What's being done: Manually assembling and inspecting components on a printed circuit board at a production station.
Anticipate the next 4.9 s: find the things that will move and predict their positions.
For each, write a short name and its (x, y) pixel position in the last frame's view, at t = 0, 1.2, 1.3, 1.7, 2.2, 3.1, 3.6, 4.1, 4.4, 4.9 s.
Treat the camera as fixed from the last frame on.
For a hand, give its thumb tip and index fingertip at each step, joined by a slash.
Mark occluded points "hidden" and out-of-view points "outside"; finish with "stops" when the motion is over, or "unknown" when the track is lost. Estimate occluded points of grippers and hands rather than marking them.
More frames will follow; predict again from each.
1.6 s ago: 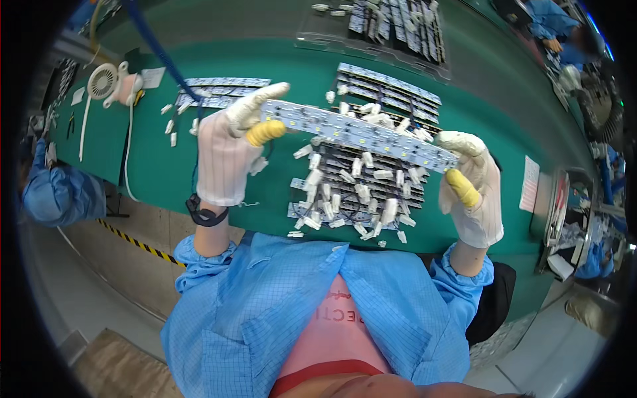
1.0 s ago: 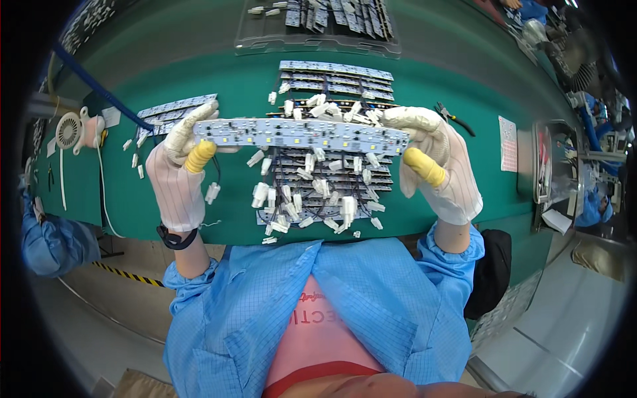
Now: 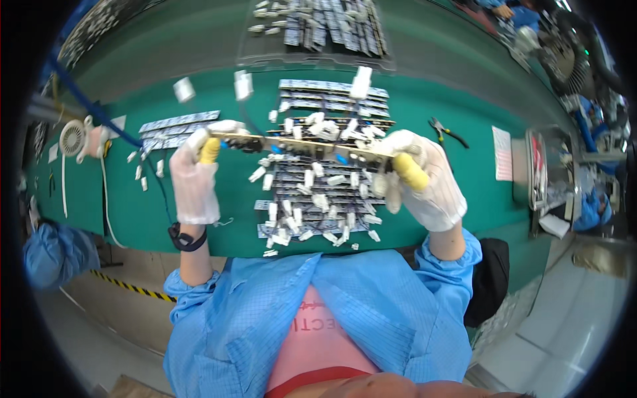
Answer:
long white LED circuit board: (304, 146) (195, 108) stops
long white LED circuit board: (333, 87) (336, 83) (330, 86) (319, 160) (324, 160) (299, 157) (300, 160) (313, 157) (306, 152) (295, 147)
left hand: (218, 156)/(223, 128) (160, 105)/(162, 85) (173, 112)/(178, 89) (256, 192)/(247, 149) (257, 202)/(247, 156) (214, 157)/(209, 133) (223, 179)/(213, 135) (256, 213)/(242, 151) (236, 180)/(226, 138) (222, 151)/(211, 119)
right hand: (394, 148)/(376, 154) (393, 89)/(396, 81) (402, 94)/(404, 84) (399, 143)/(397, 132) (420, 148)/(404, 125) (399, 168)/(384, 137) (395, 158)/(389, 133) (397, 138)/(387, 121) (393, 148)/(389, 126) (387, 150)/(372, 125)

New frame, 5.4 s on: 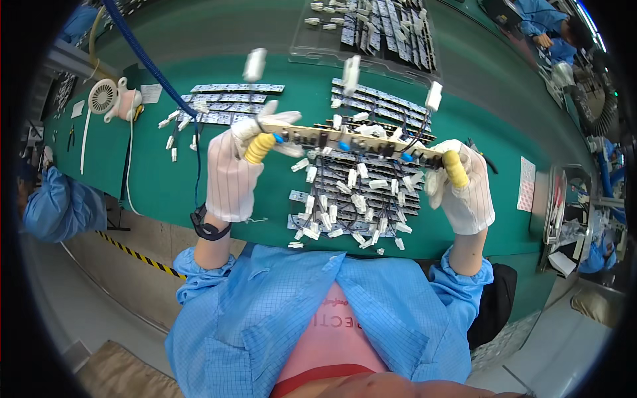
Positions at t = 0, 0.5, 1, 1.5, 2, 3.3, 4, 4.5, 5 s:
long white LED circuit board: (353, 145) (352, 147) (303, 97) (237, 76) stops
long white LED circuit board: (381, 96) (381, 96) (381, 96) (391, 85) (365, 152) (345, 153) (347, 150) (337, 144) (346, 148)
left hand: (264, 146)/(280, 122) (256, 128)/(268, 115) (230, 78)/(244, 64) (220, 71)/(224, 54) (305, 173)/(289, 132) (270, 150)/(259, 112) (280, 167)/(271, 115) (268, 136)/(263, 104) (279, 163)/(272, 114)
right hand: (440, 150)/(430, 158) (456, 143)/(424, 166) (432, 122)/(433, 96) (450, 120)/(456, 100) (445, 159)/(440, 136) (448, 171)/(429, 146) (440, 159)/(431, 138) (430, 171)/(423, 147) (440, 155)/(428, 134)

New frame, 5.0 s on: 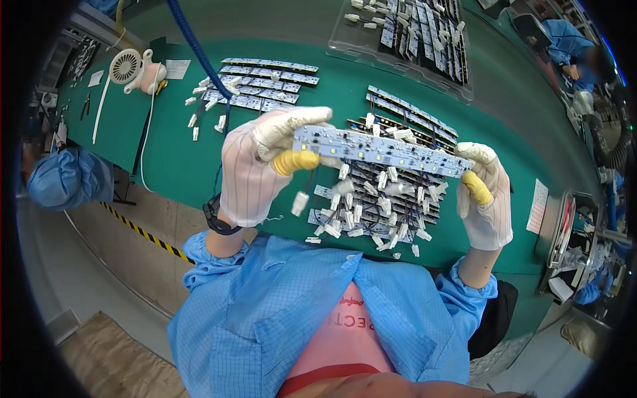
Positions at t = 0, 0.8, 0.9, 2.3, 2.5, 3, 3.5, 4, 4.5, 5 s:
long white LED circuit board: (383, 151) (371, 147) (373, 148) (375, 135) (307, 55) (269, 56) stops
long white LED circuit board: (413, 108) (413, 108) (413, 108) (413, 108) (413, 108) (423, 110) (415, 174) (405, 158) (397, 161) (379, 161)
left hand: (321, 158)/(315, 107) (298, 119)/(292, 87) (306, 134)/(299, 95) (299, 110)/(323, 99) (241, 41)/(255, 31) (282, 71)/(284, 42) (351, 209)/(351, 143) (342, 177)/(330, 137) (324, 161)/(318, 126) (294, 146)/(291, 108)
right hand: (472, 170)/(459, 148) (465, 192)/(451, 159) (467, 181)/(454, 156) (469, 166)/(454, 145) (451, 133)/(453, 107) (475, 140)/(479, 127) (472, 170)/(475, 155) (484, 175)/(472, 148) (486, 179)/(474, 155) (471, 189)/(461, 160)

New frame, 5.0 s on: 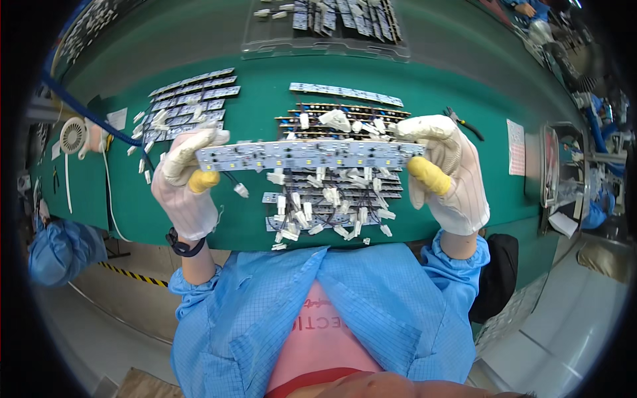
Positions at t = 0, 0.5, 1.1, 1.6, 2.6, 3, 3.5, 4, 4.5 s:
long white LED circuit board: (310, 154) (308, 149) (294, 158) (291, 140) (299, 144) (298, 147) (316, 136) (309, 139) (183, 65)
left hand: (215, 170)/(207, 132) (207, 152)/(201, 123) (241, 198)/(225, 146) (220, 160)/(210, 121) (212, 135)/(207, 110) (215, 171)/(207, 127) (215, 154)/(219, 125) (206, 139)/(225, 122) (137, 85)/(141, 73)
right hand: (411, 159)/(400, 127) (414, 163)/(396, 129) (411, 131)/(401, 110) (407, 134)/(395, 115) (396, 173)/(381, 132) (399, 133)/(383, 113) (406, 139)/(396, 137) (420, 121)/(396, 132) (404, 124)/(397, 93)

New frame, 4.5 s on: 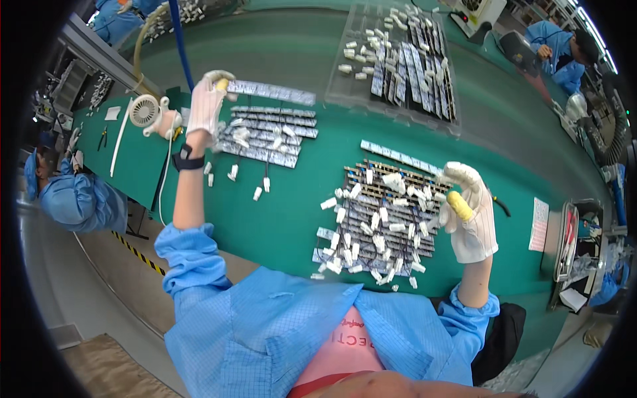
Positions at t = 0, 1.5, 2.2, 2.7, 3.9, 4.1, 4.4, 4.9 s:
long white LED circuit board: (401, 157) (406, 179) (401, 207) (391, 210) (363, 203) (362, 204) (364, 204) (377, 201)
left hand: (226, 93)/(232, 84) (328, 172)/(329, 133) (343, 225)/(335, 185) (336, 227)/(329, 186) (298, 180)/(299, 160) (297, 178)/(299, 160) (302, 202)/(296, 161) (326, 218)/(316, 171)
right hand: (450, 194)/(448, 168) (484, 183)/(484, 169) (477, 208)/(466, 191) (467, 216)/(466, 196) (455, 232)/(443, 205) (453, 229)/(442, 206) (449, 219)/(447, 199) (450, 204)/(445, 186)

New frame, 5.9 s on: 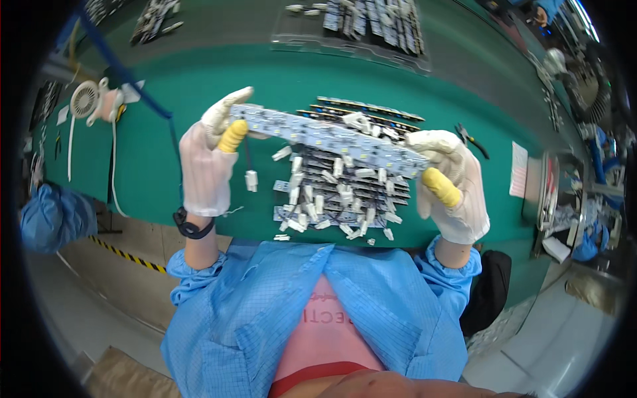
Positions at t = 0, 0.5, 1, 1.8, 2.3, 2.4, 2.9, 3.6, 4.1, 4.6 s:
long white LED circuit board: (328, 137) (329, 137) (327, 142) (332, 135) (330, 141) (324, 133) (209, 96) (199, 100) stops
long white LED circuit board: (371, 106) (371, 106) (371, 106) (371, 106) (371, 106) (371, 106) (371, 106) (349, 154) (363, 149) (352, 149)
left hand: (249, 119)/(245, 93) (240, 120)/(237, 92) (258, 171)/(268, 116) (222, 115)/(241, 104) (232, 138)/(244, 118) (222, 125)/(248, 102) (159, 99)/(163, 86) (293, 161)/(299, 130) (291, 183)/(280, 135) (272, 165)/(264, 132)
right hand: (428, 168)/(411, 139) (429, 163)/(411, 135) (417, 122)/(405, 114) (433, 137)/(408, 143) (443, 137)/(414, 143) (432, 137)/(410, 130) (411, 110)/(410, 101) (437, 148)/(428, 123) (456, 147)/(435, 129) (456, 157)/(436, 133)

